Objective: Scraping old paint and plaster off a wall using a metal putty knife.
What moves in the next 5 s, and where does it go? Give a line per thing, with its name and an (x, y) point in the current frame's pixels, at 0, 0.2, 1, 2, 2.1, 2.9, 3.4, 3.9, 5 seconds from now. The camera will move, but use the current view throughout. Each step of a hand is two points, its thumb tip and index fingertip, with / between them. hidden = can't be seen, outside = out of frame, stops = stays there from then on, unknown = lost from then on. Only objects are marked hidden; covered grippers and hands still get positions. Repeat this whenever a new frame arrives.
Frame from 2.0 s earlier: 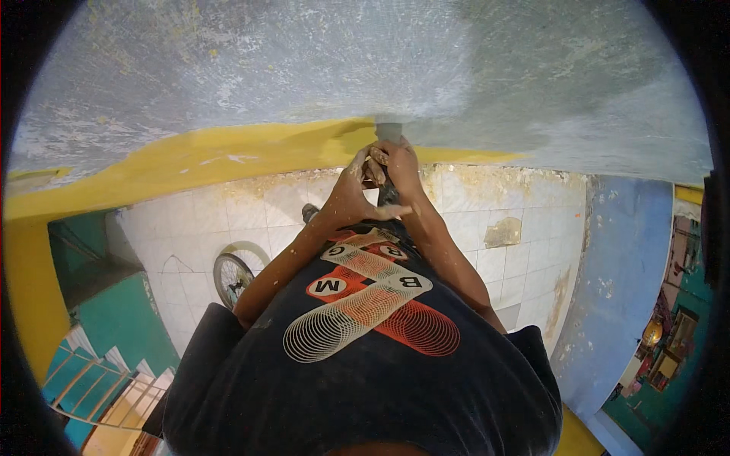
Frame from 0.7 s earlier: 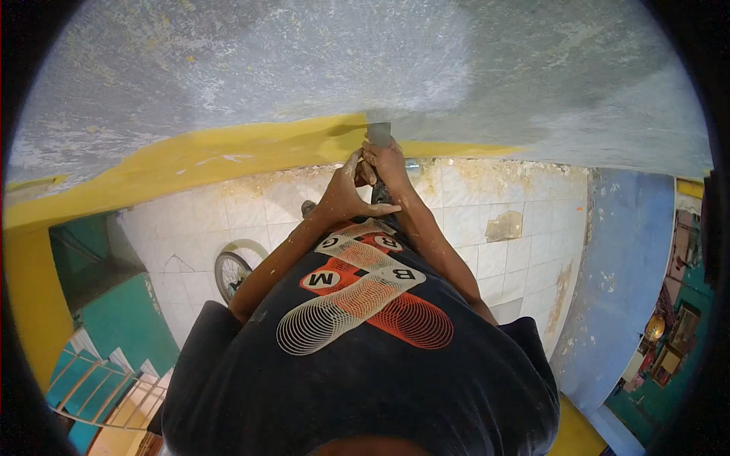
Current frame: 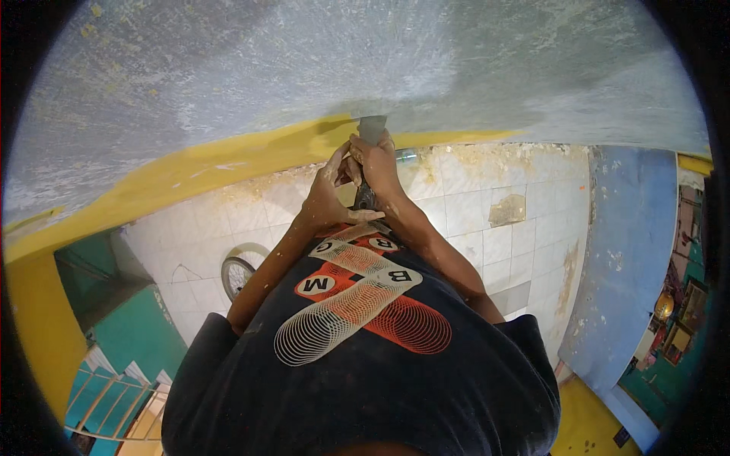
metal putty knife with black handle: (371, 137) (368, 137) (365, 137) (364, 139) (365, 144) (386, 145) (363, 138) stops
left hand: (374, 213)/(357, 148) (377, 209)/(357, 147) (375, 206)/(356, 145) (380, 209)/(360, 152) (383, 212)/(364, 155) (369, 159)/(387, 165) (345, 150)/(366, 142) (338, 155)/(354, 151) (344, 152)/(353, 164)
right hand: (354, 142)/(358, 145) (353, 139)/(359, 143) (350, 135)/(354, 146) (346, 140)/(348, 152) (350, 139)/(351, 152) (383, 145)/(378, 150) (354, 140)/(351, 149) (351, 139)/(355, 144) (347, 139)/(349, 140)

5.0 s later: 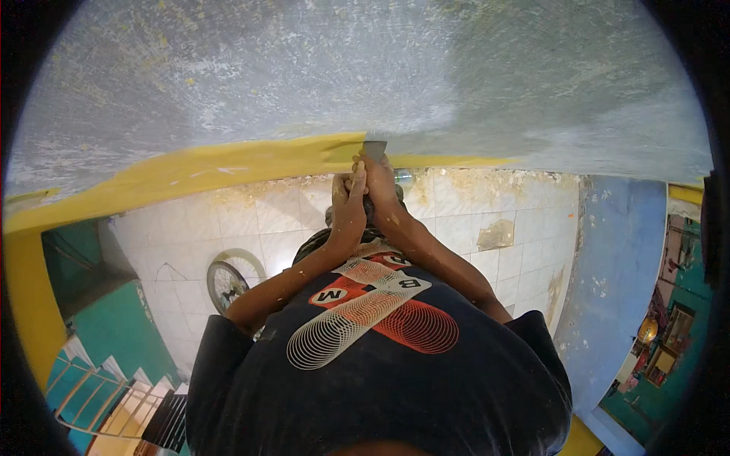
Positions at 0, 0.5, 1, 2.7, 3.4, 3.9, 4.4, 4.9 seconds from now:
metal putty knife with black handle: (374, 154) (371, 159) (374, 158) (374, 159) (373, 169) (372, 169) (370, 165) (375, 161)
left hand: (356, 171)/(362, 183) (354, 171)/(362, 183) (353, 168)/(364, 178) (350, 168)/(363, 180) (360, 176)/(363, 185) (337, 180)/(366, 186) (346, 176)/(364, 178) (348, 168)/(362, 182)
right hand: (357, 158)/(359, 159) (359, 157)/(360, 157) (359, 160)/(361, 164) (360, 162)/(357, 167) (355, 171)/(358, 165) (360, 170)/(368, 164) (368, 162)/(364, 165) (373, 154)/(367, 165)

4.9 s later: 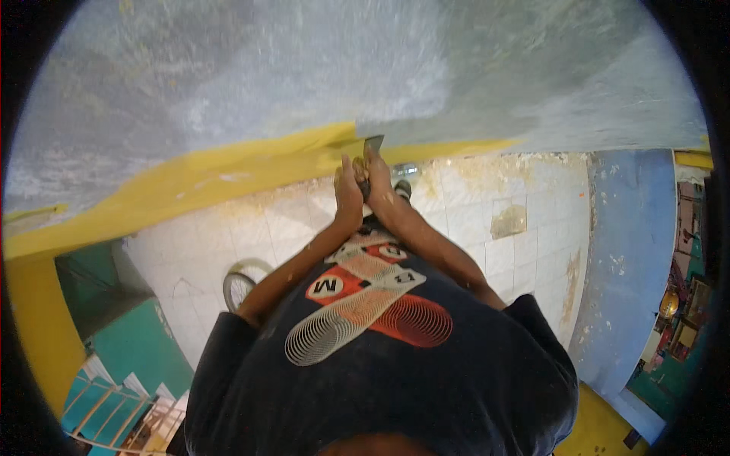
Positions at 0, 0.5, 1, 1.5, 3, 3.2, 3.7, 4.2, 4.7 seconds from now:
metal putty knife with black handle: (371, 150) (370, 152) (369, 153) (373, 151) (373, 153) (374, 154) (409, 158) (422, 191) (386, 159)
left hand: (343, 160)/(359, 172) (354, 164)/(361, 173) (346, 156)/(357, 168) (355, 163)/(362, 174) (364, 160)/(364, 172) (360, 159)/(362, 172) (344, 163)/(343, 172) (281, 255)/(273, 257) (297, 226)/(295, 227)
right hand: (368, 145)/(363, 155) (368, 148)/(364, 164) (367, 144)/(369, 165) (370, 147)/(371, 169) (372, 149)/(371, 170) (370, 150)/(368, 168) (407, 155)/(408, 154) (419, 187)/(422, 179) (380, 157)/(383, 159)

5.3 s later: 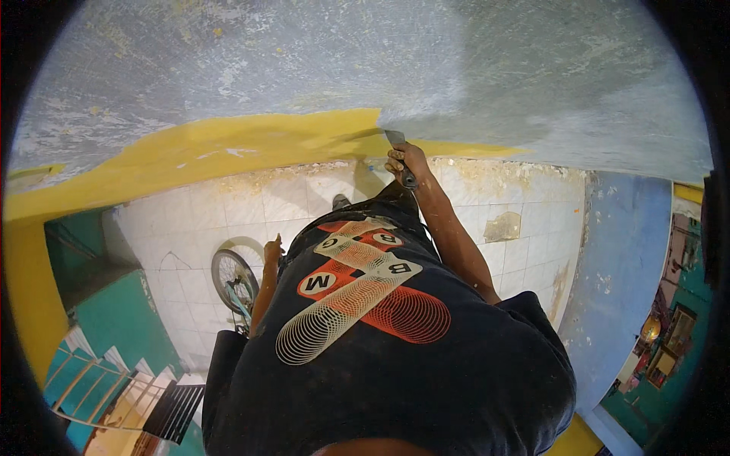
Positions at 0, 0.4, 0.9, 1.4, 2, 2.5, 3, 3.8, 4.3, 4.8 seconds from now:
metal putty knife with black handle: (399, 149) (390, 150) (390, 149) (392, 148) (388, 148) (392, 147) (391, 148) (418, 171) (402, 167) (387, 144)
left hand: (281, 232)/(282, 239) (286, 219)/(285, 226) (281, 229)/(280, 239) (280, 228)/(280, 237) (285, 224)/(284, 233) (282, 229)/(282, 237) (288, 239)/(285, 243) (348, 173)/(345, 178) (384, 158)/(404, 152) (367, 151)/(384, 144)
right hand: (395, 142)/(400, 149) (387, 146)/(388, 150) (385, 143)/(384, 147) (389, 142)/(387, 148) (388, 146)/(383, 152) (397, 145)/(389, 153) (383, 142)/(382, 148) (413, 164)/(415, 172) (392, 141)/(391, 150) (381, 137)/(381, 149)

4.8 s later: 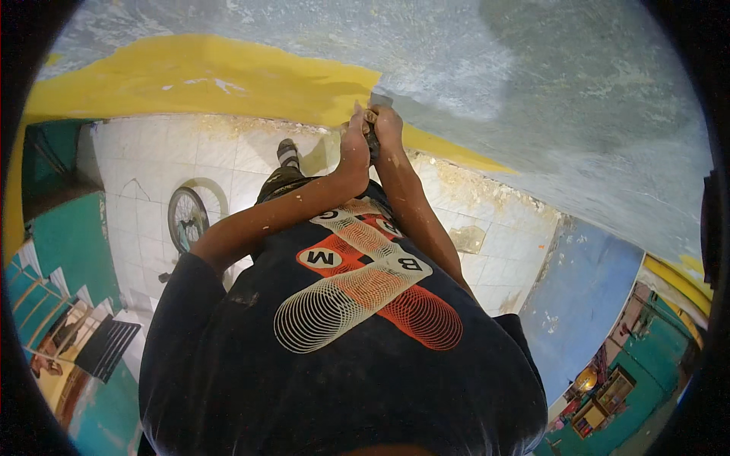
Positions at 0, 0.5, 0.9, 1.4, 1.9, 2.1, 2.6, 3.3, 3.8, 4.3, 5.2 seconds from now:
left hand: (353, 113)/(373, 113) (348, 112)/(366, 125) (342, 113)/(363, 128) (336, 111)/(361, 124) (336, 111)/(360, 127) (334, 112)/(357, 129) (333, 115)/(354, 131) (345, 116)/(369, 128) (346, 110)/(360, 128) (346, 104)/(358, 119) (345, 110)/(362, 125)

